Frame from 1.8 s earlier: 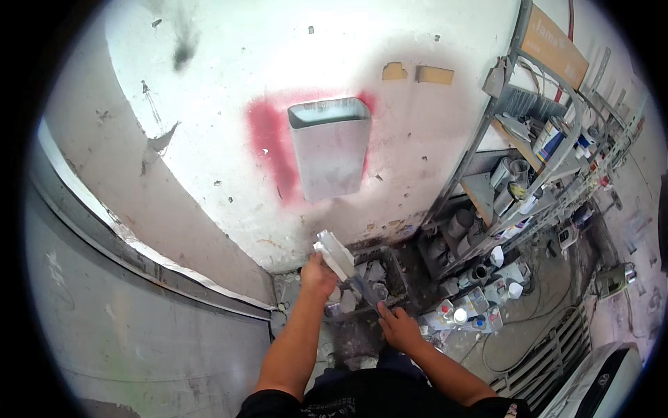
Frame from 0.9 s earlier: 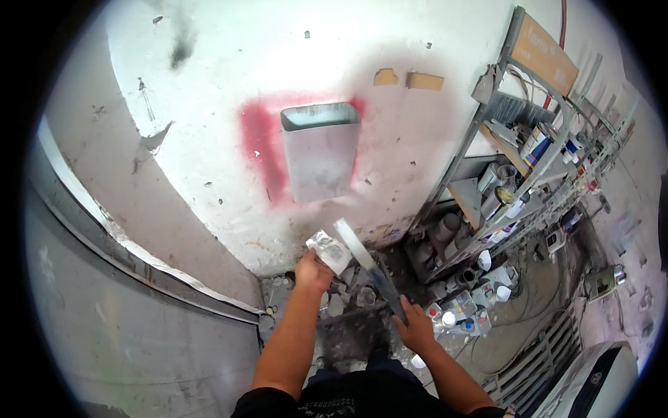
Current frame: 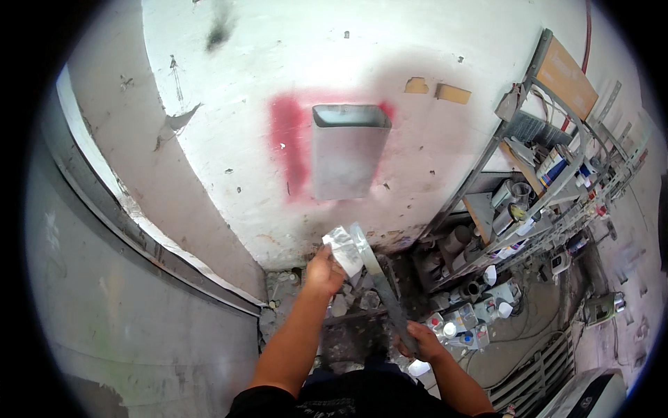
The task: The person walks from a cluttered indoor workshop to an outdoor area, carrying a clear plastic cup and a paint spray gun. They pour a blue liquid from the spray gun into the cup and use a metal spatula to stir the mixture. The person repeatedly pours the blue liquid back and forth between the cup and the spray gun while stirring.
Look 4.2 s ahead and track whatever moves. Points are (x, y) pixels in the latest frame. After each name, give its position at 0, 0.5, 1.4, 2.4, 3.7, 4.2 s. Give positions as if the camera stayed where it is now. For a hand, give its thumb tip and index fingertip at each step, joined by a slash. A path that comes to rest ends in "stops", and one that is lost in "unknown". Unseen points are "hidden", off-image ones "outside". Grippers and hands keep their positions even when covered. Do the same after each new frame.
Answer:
white wiping paper: (342, 251) (330, 242) (339, 251) (343, 252) hidden hidden
long metal spatula: (381, 284) (385, 299) (378, 288) (406, 308) outside outside
left hand: (328, 244)/(338, 239) (311, 238)/(320, 231) (323, 247)/(331, 241) (327, 247)/(334, 243) (410, 330)/(403, 330) (455, 361)/(446, 361)
right hand: (410, 326)/(399, 341) (406, 350)/(400, 353) (397, 341)/(395, 338) (418, 364)/(417, 362) outside outside

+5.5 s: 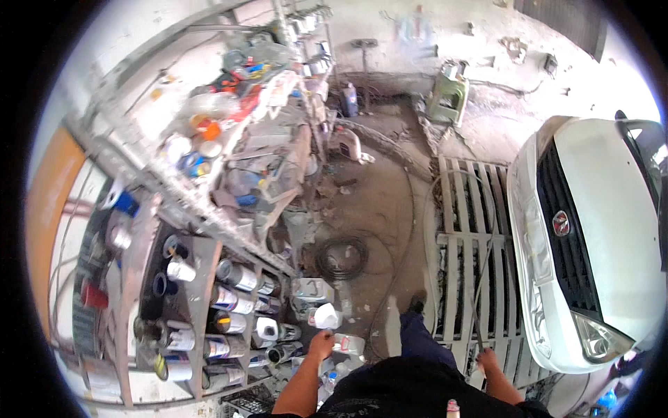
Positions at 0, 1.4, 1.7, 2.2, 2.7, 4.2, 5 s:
long metal spatula: (479, 336) (465, 117) (467, 95) (457, 89) (449, 94) (445, 99) (428, 95)
paint can with pouring lid: hidden (441, 88) (441, 88) (441, 88) (441, 88) (451, 96) (413, 95)
left hand: (334, 338)/(333, 336) (354, 156)/(353, 158) (373, 140)/(372, 142) (392, 107)/(391, 108) (417, 92)/(415, 89) (406, 72)/(404, 69) (394, 71)/(396, 69)
right hand: (478, 353)/(478, 352) (475, 113)/(476, 115) (483, 93)/(483, 94) (453, 87)/(453, 89) (444, 92)/(447, 96) (453, 95)/(452, 99) (417, 95)/(418, 97)

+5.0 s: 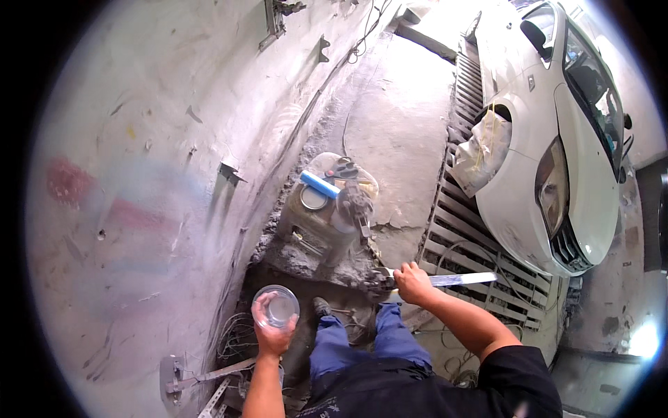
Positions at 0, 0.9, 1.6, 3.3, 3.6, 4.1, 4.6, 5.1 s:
clear plastic cup: (276, 307) (245, 328) (251, 325) (431, 90) (422, 57) (424, 21) (434, 4) outside
paint can with pouring lid: (382, 284) (336, 257) (350, 235) (465, 294) (467, 256) (459, 159) (462, 107) (460, 79)
paint can with pouring lid: (352, 207) (352, 207) (367, 185) (489, 303) (491, 263) (479, 160) (481, 108) (473, 77)
left hand: (296, 318)/(267, 294) (265, 335)/(234, 317) (270, 333)/(240, 315) (436, 103)/(429, 81) (428, 67)/(421, 50) (428, 29)/(424, 18) (438, 10)/(436, 3) (444, 4)/outside
right hand: (402, 285)/(400, 279) (351, 261)/(357, 248) (371, 240)/(378, 226) (466, 304)/(466, 317) (469, 264)/(470, 279) (462, 157)/(465, 171) (467, 105)/(471, 117) (462, 74)/(466, 83)

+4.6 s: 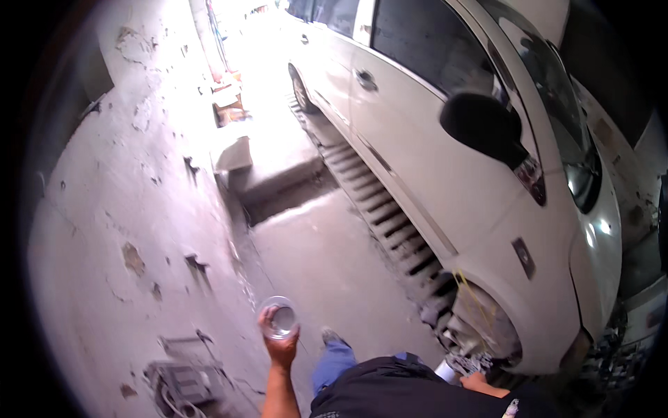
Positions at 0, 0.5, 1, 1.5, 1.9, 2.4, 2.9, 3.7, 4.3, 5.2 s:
clear plastic cup: (278, 318) (252, 206) (235, 135) (224, 90) (230, 72) (234, 63) (234, 55) (236, 49) (235, 44) (236, 41)
paint can with pouring lid: (451, 368) (413, 321) (379, 232) (340, 175) (316, 133) (298, 104) hidden hidden hidden (272, 53)
paint can with pouring lid: (476, 364) (433, 320) (399, 229) (350, 167) (324, 125) (304, 96) hidden hidden hidden (274, 48)
left hand: (300, 325)/(278, 309) (266, 214)/(246, 199) (244, 139)/(233, 132) (231, 92)/(223, 87) (234, 71)/(228, 71) (238, 62)/(232, 63) (237, 55)/(234, 56) (240, 49)/(237, 48) (238, 44)/(235, 43) (239, 41)/(236, 41)
right hand: (461, 379)/(472, 380) (415, 322)/(429, 327) (373, 209)/(388, 212) (334, 166)/(347, 169) (314, 136)/(325, 138) (299, 99)/(308, 101) (283, 91)/(290, 93) (276, 72)/(282, 73) (268, 65)/(273, 66) (269, 54)/(272, 54)

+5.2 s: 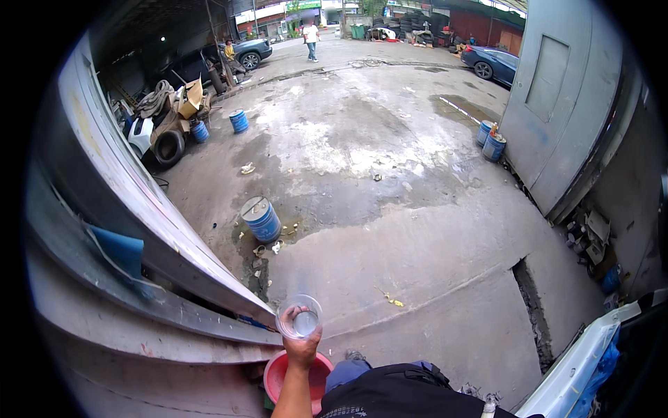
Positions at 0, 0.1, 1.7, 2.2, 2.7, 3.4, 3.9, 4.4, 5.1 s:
clear plastic cup: (300, 318) (292, 292) (258, 124) (252, 90) (252, 67) (256, 50) (251, 50) (257, 47) (253, 56)
paint can with pouring lid: (470, 391) (462, 380) hidden (325, 133) (317, 117) (308, 102) hidden hidden hidden
paint can with pouring lid: (492, 398) (486, 386) hidden (337, 125) (327, 111) (317, 96) hidden hidden hidden
cigarette: hidden hidden hidden hidden hidden (268, 50) (261, 49) (264, 47) (255, 55)
left hand: (321, 328)/(294, 307) (311, 304)/(287, 282) (265, 125)/(256, 122) (257, 89)/(250, 91) (252, 67)/(254, 67) (258, 51)/(261, 50) (253, 50)/(256, 49) (256, 48)/(259, 47) (255, 56)/(254, 56)
right hand: (459, 395)/(470, 397) (455, 386)/(466, 390) (359, 186)/(369, 189) (328, 132)/(336, 133) (310, 119)/(315, 121) (309, 100)/(314, 101) (298, 98)/(303, 98) (296, 89)/(302, 88) (290, 79)/(294, 79)

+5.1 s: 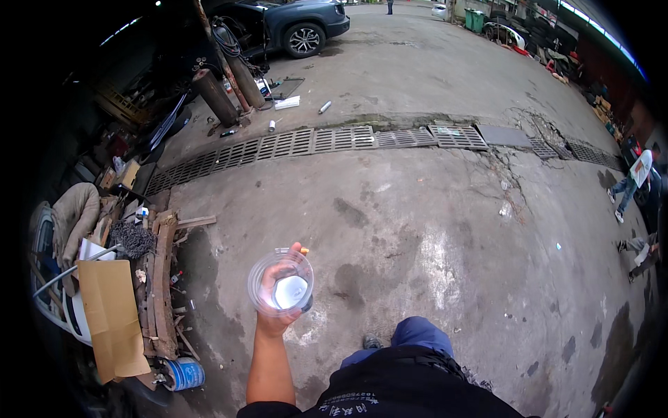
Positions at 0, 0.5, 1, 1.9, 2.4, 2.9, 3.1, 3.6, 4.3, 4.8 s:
clear plastic cup: (282, 284) (312, 136) (311, 97) (320, 43) (313, 36) (311, 25) (312, 23) (302, 26) (284, 26) (275, 29)
paint can with pouring lid: hidden (464, 295) (456, 195) (413, 109) (396, 79) (381, 62) (376, 58) (364, 44) (343, 44) (324, 38)
paint can with pouring lid: hidden (486, 300) (479, 192) (428, 105) (408, 74) (391, 58) (385, 54) (372, 39) (348, 40) (331, 33)
left hand: (303, 312)/(293, 264) (330, 143)/(310, 133) (321, 97)/(308, 96) (327, 44)/(317, 42) (318, 36)/(310, 35) (316, 26)/(309, 25) (316, 23)/(309, 22) (306, 26)/(299, 25) (288, 27)/(281, 26) (279, 29)/(274, 29)
right hand: (470, 391)/(480, 394) (467, 304)/(477, 310) (462, 199)/(473, 206) (415, 108)/(426, 113) (397, 77)/(406, 80) (378, 64)/(386, 66) (376, 56)/(384, 58) (366, 43)/(371, 43) (343, 42)/(349, 42) (327, 35)/(331, 35)

